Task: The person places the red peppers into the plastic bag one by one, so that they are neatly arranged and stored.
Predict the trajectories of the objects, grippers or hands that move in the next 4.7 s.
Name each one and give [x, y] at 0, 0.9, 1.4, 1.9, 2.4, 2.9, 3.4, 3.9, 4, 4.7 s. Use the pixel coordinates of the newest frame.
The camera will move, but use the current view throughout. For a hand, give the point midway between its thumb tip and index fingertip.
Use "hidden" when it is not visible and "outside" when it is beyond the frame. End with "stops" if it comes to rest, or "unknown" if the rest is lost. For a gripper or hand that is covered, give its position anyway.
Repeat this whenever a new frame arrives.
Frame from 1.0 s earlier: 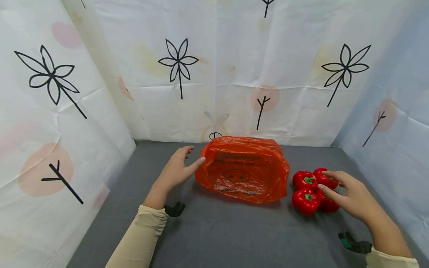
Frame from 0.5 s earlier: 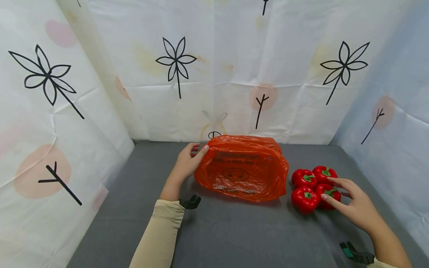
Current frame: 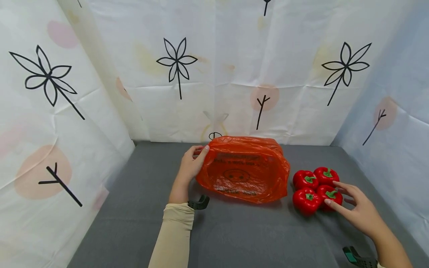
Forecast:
red bell pepper: [330, 197] [329, 197] [330, 197] [335, 195] [334, 181] [295, 174] [249, 181] [232, 173] [231, 173] [228, 163]
right hand: [330, 193] [329, 195] [330, 196] [336, 193] [337, 179] [297, 173] [249, 180] [231, 173] [230, 172] [227, 162]

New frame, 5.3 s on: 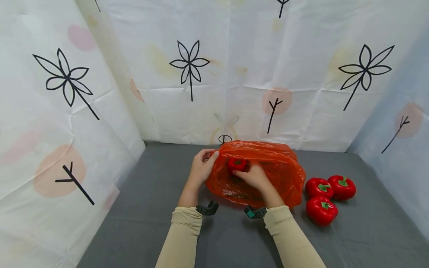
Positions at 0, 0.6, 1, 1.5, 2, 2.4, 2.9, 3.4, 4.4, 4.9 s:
red bell pepper: [322, 211] [322, 211] [322, 211] [322, 211] [322, 211] [322, 211] [319, 212] [320, 211] [302, 197] [261, 189]
right hand: [237, 164] [243, 180] [261, 194] [299, 197] [323, 198] [326, 202] [322, 204] [319, 208] [304, 194] [261, 187]

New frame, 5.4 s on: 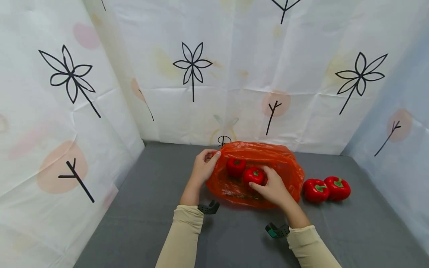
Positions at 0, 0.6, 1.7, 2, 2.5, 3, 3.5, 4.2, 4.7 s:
right hand: [253, 176] [255, 171] [262, 176] [263, 184] [304, 185] [338, 175] unknown

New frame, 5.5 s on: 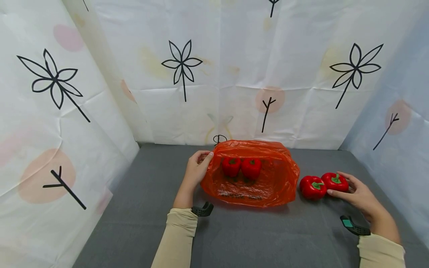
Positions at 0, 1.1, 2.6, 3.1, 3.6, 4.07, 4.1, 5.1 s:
red bell pepper: [336, 183] [337, 184] [314, 165] [271, 176] [251, 186] stops
right hand: [336, 180] [339, 180] [313, 163] [268, 176] [247, 187] [246, 190] [246, 190] [250, 189]

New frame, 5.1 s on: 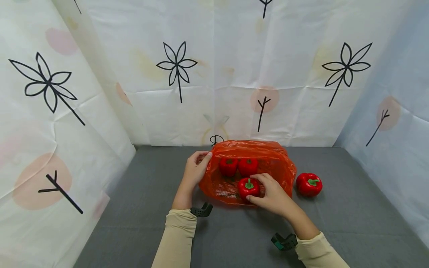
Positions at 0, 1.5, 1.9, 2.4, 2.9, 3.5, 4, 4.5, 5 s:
red bell pepper: [249, 188] [224, 184] stops
right hand: [248, 188] [229, 182] [250, 178] [291, 167] [317, 170] [312, 177] [307, 181] stops

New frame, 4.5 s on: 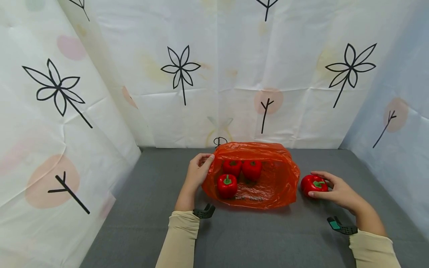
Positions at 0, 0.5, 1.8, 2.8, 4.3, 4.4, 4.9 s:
red bell pepper: [314, 186] [314, 186] [325, 170] [280, 183] [249, 187] stops
right hand: [311, 183] [311, 183] [324, 165] [276, 179] [244, 187] stops

